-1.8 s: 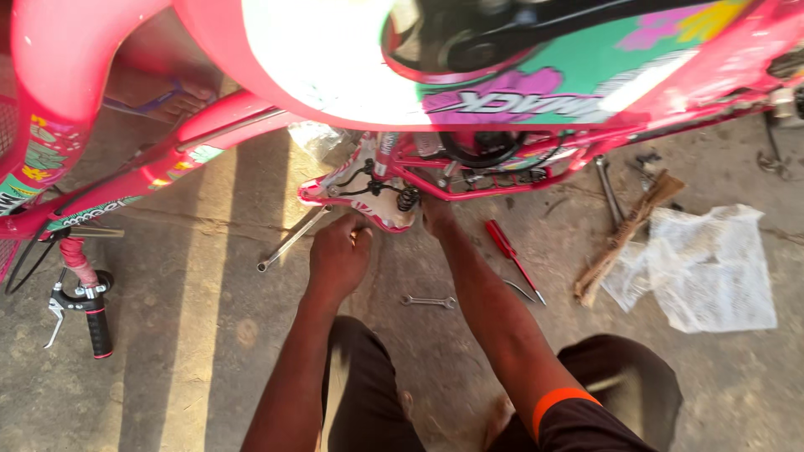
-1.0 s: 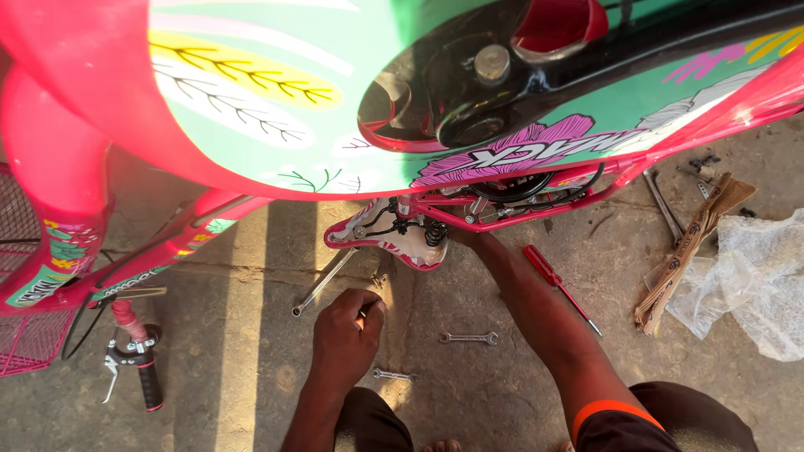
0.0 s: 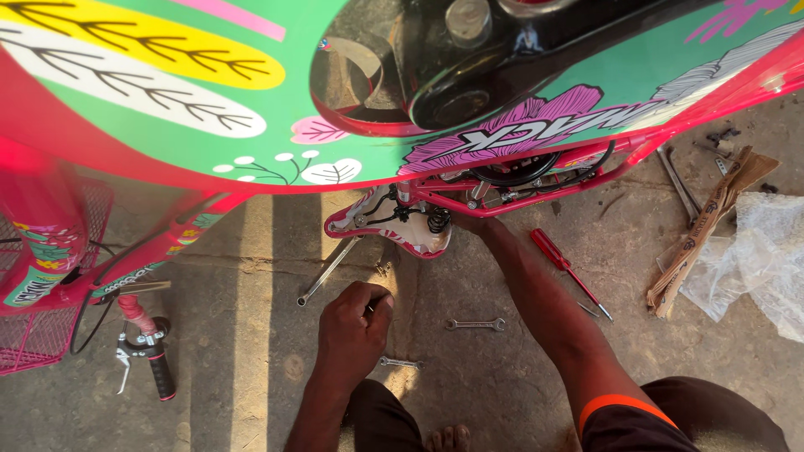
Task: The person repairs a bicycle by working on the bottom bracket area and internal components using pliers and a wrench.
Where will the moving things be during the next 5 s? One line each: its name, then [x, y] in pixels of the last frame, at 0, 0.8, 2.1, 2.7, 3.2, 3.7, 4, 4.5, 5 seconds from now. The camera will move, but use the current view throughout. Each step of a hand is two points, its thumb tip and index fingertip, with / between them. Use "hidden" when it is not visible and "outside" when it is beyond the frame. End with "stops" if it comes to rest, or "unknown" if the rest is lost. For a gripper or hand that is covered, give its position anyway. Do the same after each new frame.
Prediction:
left hand: [390, 300]/[387, 299] [408, 305]/[401, 300] [460, 215]/[441, 212] [445, 208]/[441, 204] [447, 204]/[438, 196] [447, 210]/[419, 193] [487, 158]/[483, 125] [525, 136]/[532, 92] [515, 135]/[514, 96]
right hand: [435, 195]/[430, 179] [432, 193]/[428, 173] [434, 199]/[429, 180] [435, 200]/[431, 185] [431, 201]/[426, 185] [459, 201]/[457, 201] [499, 191]/[498, 190] [505, 130]/[503, 132] [512, 133]/[513, 137]

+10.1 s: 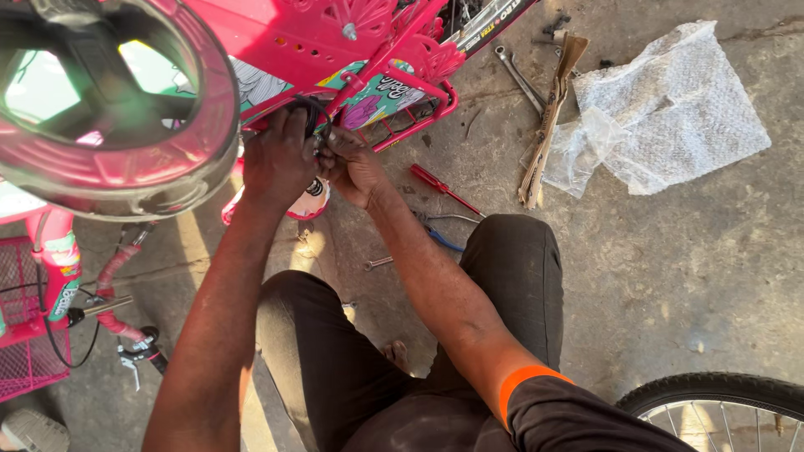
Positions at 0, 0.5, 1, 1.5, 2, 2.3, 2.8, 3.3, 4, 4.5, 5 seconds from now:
red-handled screwdriver: [446, 190] [446, 190] [453, 196] [265, 256] [198, 265] [205, 251] [210, 216] [251, 176] [261, 167] [264, 169] [268, 162]
left hand: [314, 145]/[303, 118] [310, 143]/[299, 114] [317, 169]/[312, 154] [297, 253]/[287, 222] [234, 268]/[223, 240] [229, 254]/[214, 230] [218, 222]/[209, 202] [218, 208]/[208, 184] [233, 199]/[218, 173] [235, 190]/[222, 185] [248, 179]/[235, 186]
right hand: [332, 136]/[328, 140] [334, 132]/[329, 136] [437, 191]/[442, 172] [325, 218]/[322, 206] [318, 164]/[306, 160] [310, 153]/[305, 158] [309, 145]/[301, 151] [314, 144]/[299, 148] [315, 146]/[297, 151] [332, 144]/[326, 148] [328, 141]/[324, 147]

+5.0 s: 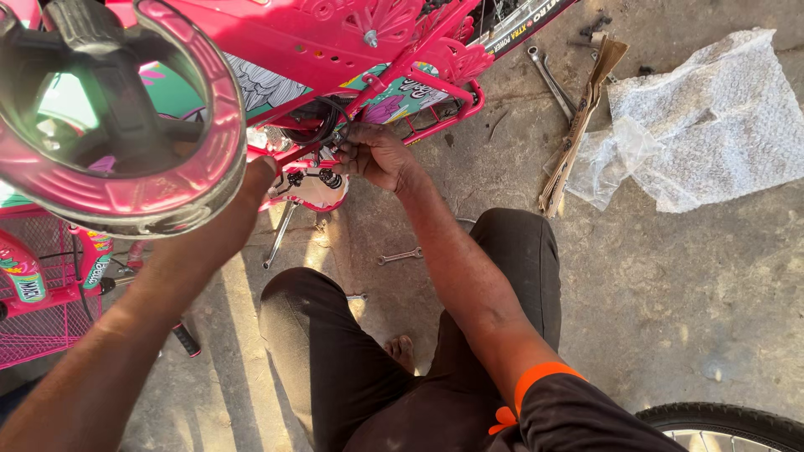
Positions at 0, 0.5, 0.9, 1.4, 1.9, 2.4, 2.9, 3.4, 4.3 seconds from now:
left hand: [266, 163]/[252, 168] [258, 182]/[259, 173] [257, 168]/[231, 151] [260, 177]/[241, 162] [254, 165]/[230, 147] [260, 159]/[249, 139] [277, 154]/[251, 128] [283, 162]/[257, 133] [269, 174]/[262, 151]
right hand: [349, 128]/[344, 134] [349, 128]/[343, 132] [353, 126]/[346, 131] [355, 127]/[349, 131] [354, 129]/[348, 133] [352, 129]/[349, 133] [352, 126]/[346, 131] [355, 125]/[348, 130] [403, 283]/[402, 281]

